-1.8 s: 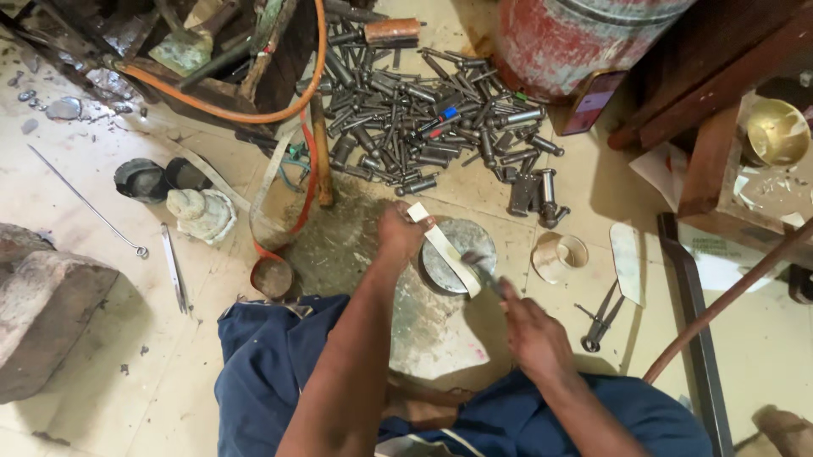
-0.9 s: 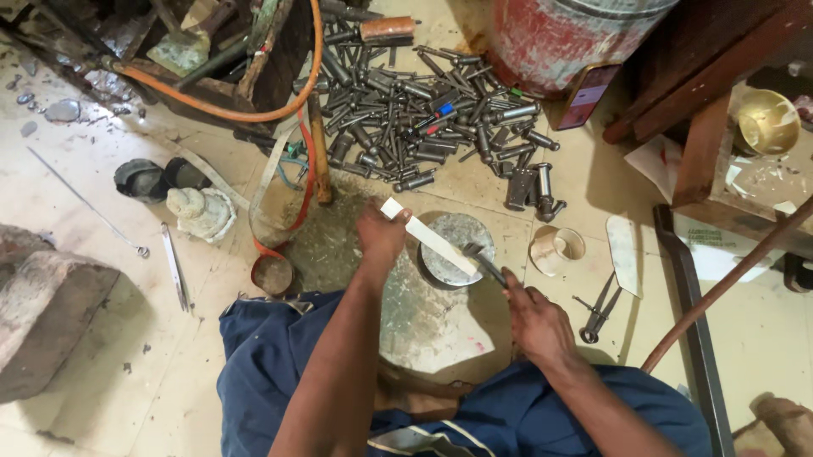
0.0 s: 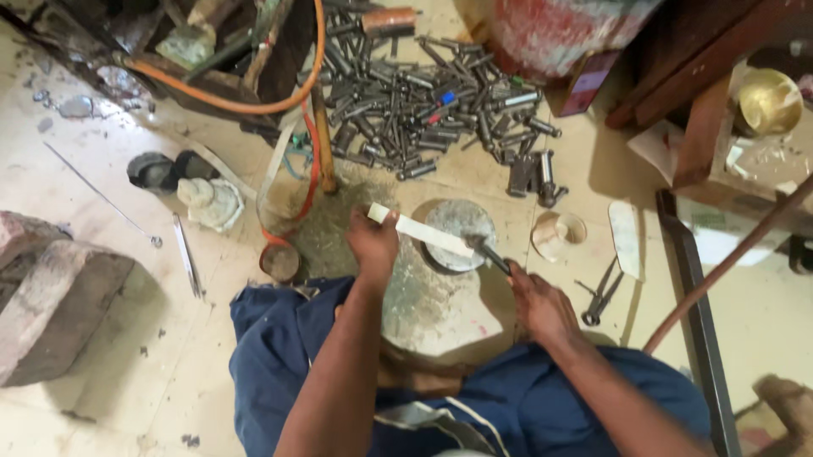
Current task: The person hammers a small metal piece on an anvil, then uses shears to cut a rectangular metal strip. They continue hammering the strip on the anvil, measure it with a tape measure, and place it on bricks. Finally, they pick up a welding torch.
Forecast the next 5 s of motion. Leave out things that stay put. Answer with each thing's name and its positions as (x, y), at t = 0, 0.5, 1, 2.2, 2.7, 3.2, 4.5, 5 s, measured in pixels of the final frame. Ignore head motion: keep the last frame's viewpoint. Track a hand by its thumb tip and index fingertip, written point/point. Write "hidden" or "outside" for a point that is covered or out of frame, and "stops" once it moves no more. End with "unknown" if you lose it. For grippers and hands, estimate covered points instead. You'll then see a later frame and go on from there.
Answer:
small dark-handled hammer: (516, 277) (520, 285) (538, 277) (519, 272) (521, 275) (533, 281) (560, 304) (560, 304)
long flat silver strip: (422, 231) (418, 241) (436, 247) (424, 244) (422, 245) (423, 245) (445, 240) (444, 244)
left hand: (395, 210)/(376, 206) (390, 226)/(370, 228) (393, 226)/(397, 217) (397, 246)/(383, 241) (396, 245)/(382, 242) (394, 246)/(381, 244) (399, 260)/(400, 239) (500, 243)/(500, 215)
right hand: (515, 285)/(511, 261) (518, 295)/(512, 269) (535, 284)/(540, 263) (515, 279)/(515, 257) (518, 278)/(516, 259) (527, 284)/(528, 268) (497, 312)/(495, 293) (521, 272)/(523, 261)

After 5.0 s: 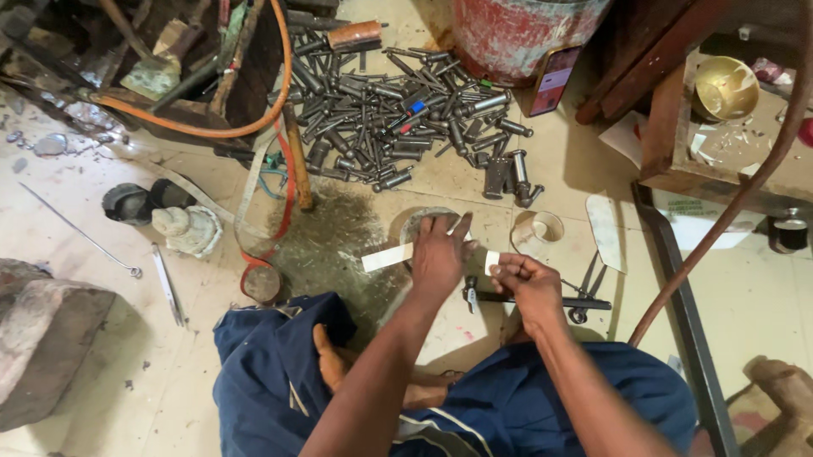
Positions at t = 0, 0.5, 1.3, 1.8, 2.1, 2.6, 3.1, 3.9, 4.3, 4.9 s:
long flat silver strip: (417, 250) (395, 250) stops
small rectangular silver piece: (492, 261) (460, 244) (453, 245) (452, 247) (451, 246) (454, 248) (458, 250) (454, 246) stops
left hand: (471, 245)/(468, 217) (423, 252)/(431, 243) (436, 254)/(441, 242) (436, 254)/(441, 242) (433, 254)/(440, 242) (432, 254)/(439, 243) (435, 256)/(440, 244) (436, 255)/(439, 244) (436, 257)/(440, 245) (440, 262)/(437, 244)
right hand: (496, 271)/(497, 261) (464, 246)/(467, 245) (457, 258)/(458, 245) (453, 261)/(458, 244) (453, 256)/(459, 242) (459, 255)/(462, 252) (465, 256)/(464, 245) (460, 258)/(460, 239) (456, 260)/(458, 243) (453, 262)/(459, 247)

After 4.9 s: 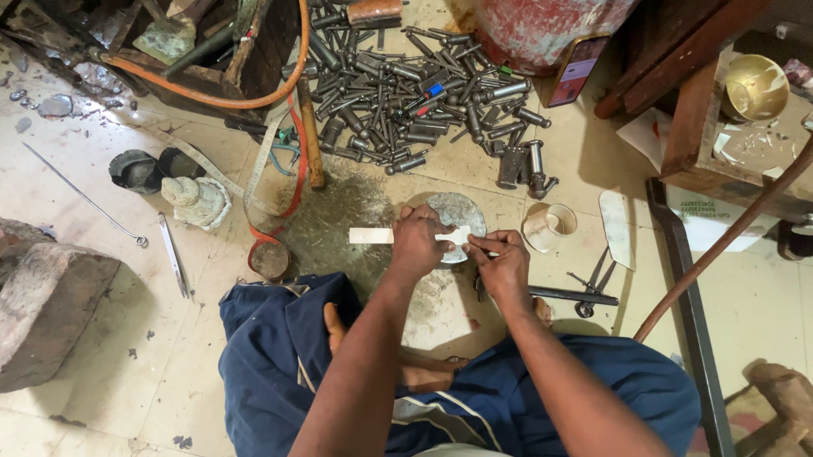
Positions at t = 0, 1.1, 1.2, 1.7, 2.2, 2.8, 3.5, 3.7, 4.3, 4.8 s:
small rectangular silver piece: (464, 235) (469, 235) (469, 236) (470, 237) (470, 235) (474, 241) (481, 307) (445, 326) (426, 304) (437, 302)
left hand: (453, 248)/(451, 231) (447, 246)/(449, 229) (446, 246)/(448, 229) (446, 244)/(450, 233) (446, 240)/(452, 237) (460, 242)/(468, 239) (473, 297)/(477, 290) (439, 320)/(443, 313) (422, 308)/(422, 298) (428, 306)/(430, 298)
right hand: (467, 249)/(473, 234) (466, 249)/(470, 224) (466, 250)/(470, 226) (465, 252)/(467, 228) (465, 251)/(465, 229) (481, 253)/(481, 233) (503, 316)/(499, 284) (483, 336)/(483, 308) (651, 438)/(661, 435) (648, 413)/(658, 409)

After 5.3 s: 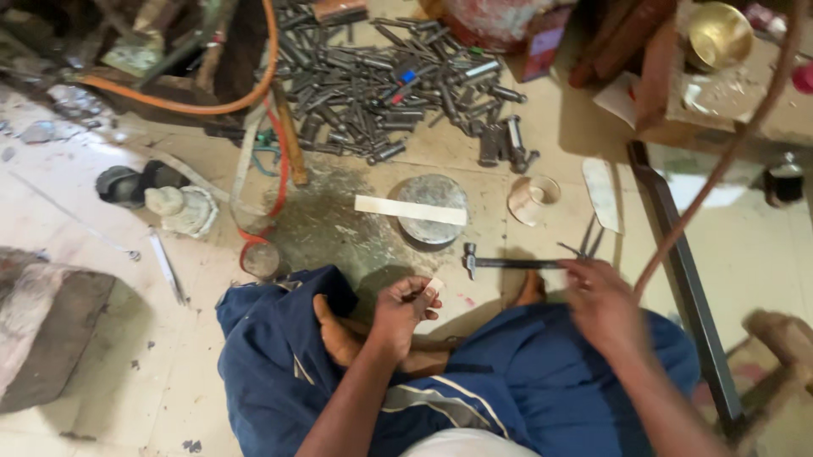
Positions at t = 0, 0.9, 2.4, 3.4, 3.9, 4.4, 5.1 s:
small dark-handled hammer: (533, 264) (524, 257) (452, 192) (446, 197) stops
long flat silver strip: (412, 211) (414, 201) (359, 157) (360, 164) (361, 167) stops
small rectangular silver piece: (433, 287) (393, 271) stops
left hand: (433, 289)/(435, 285) (436, 210)/(404, 201) (385, 175)/(362, 157) (386, 180)/(362, 164) stops
right hand: (569, 282)/(564, 268) (537, 269)/(533, 253) (469, 214)/(455, 187) (460, 214)/(446, 187) (457, 214)/(442, 186) (465, 221)/(447, 196) (465, 220)/(446, 195)

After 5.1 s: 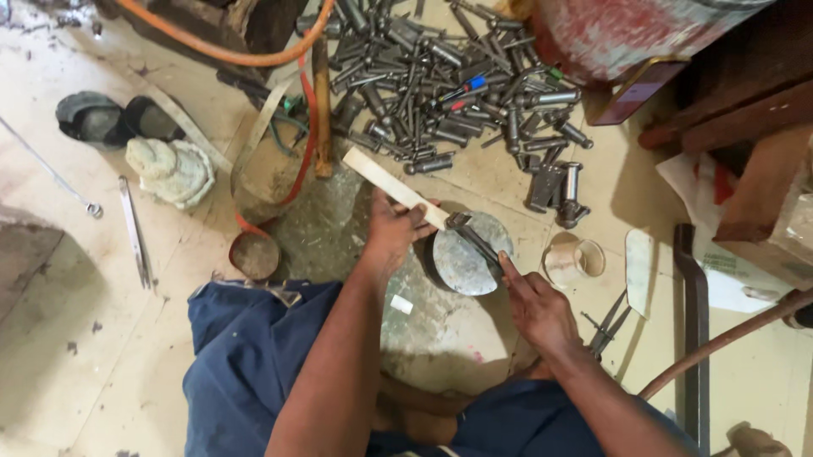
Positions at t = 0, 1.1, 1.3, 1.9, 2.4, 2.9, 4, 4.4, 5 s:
small dark-handled hammer: (500, 264) (500, 268) (499, 266) (518, 271) (524, 346) (523, 348) (512, 260) (504, 270) (514, 261)
long flat silver strip: (396, 189) (393, 190) (392, 191) (385, 189) (367, 217) stops
small rectangular silver piece: (401, 305) (401, 305) (401, 305) (401, 305) (401, 305) hidden (439, 226) stops
left hand: (423, 210)/(396, 181) (418, 210)/(392, 182) (418, 211)/(392, 183) (407, 213)/(383, 185) (401, 260)/(394, 266) (401, 295)/(402, 294) (436, 222)/(437, 221) (432, 226)/(434, 225) (428, 227)/(431, 224)
right hand: (511, 288)/(502, 259) (512, 288)/(503, 254) (511, 288)/(501, 254) (521, 291)/(517, 272) (522, 348)/(515, 318) (519, 348)/(512, 319) (521, 285)/(514, 255) (517, 295)/(506, 264) (521, 291)/(516, 260)

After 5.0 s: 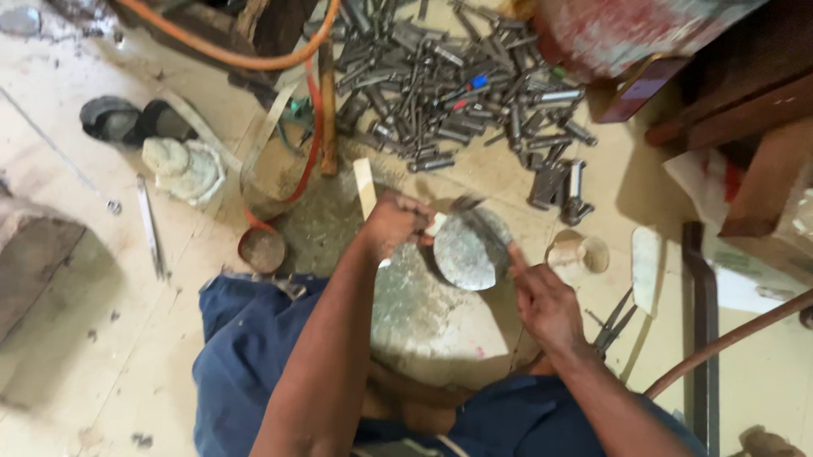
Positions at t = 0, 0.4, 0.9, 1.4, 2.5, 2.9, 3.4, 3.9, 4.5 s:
small dark-handled hammer: (511, 251) (499, 265) (498, 265) (506, 259) (499, 270) (508, 267) (503, 262) (518, 266) (578, 349)
small rectangular silver piece: (436, 225) (436, 220) (438, 220) (438, 223) (437, 223) (435, 225) (435, 228) (434, 227) (447, 287)
left hand: (428, 221)/(432, 217) (433, 218)/(433, 215) (431, 218)/(435, 215) (432, 220)/(436, 216) (432, 219)/(434, 216) (431, 221)/(433, 217) (430, 222)/(431, 221) (428, 220)/(429, 218) (444, 285)/(446, 275)
right hand: (518, 281)/(511, 250) (509, 292)/(499, 258) (509, 292)/(497, 261) (516, 285)/(507, 255) (512, 298)/(499, 263) (516, 283)/(504, 255) (509, 282)/(503, 251) (528, 285)/(524, 255) (558, 341)/(555, 318)

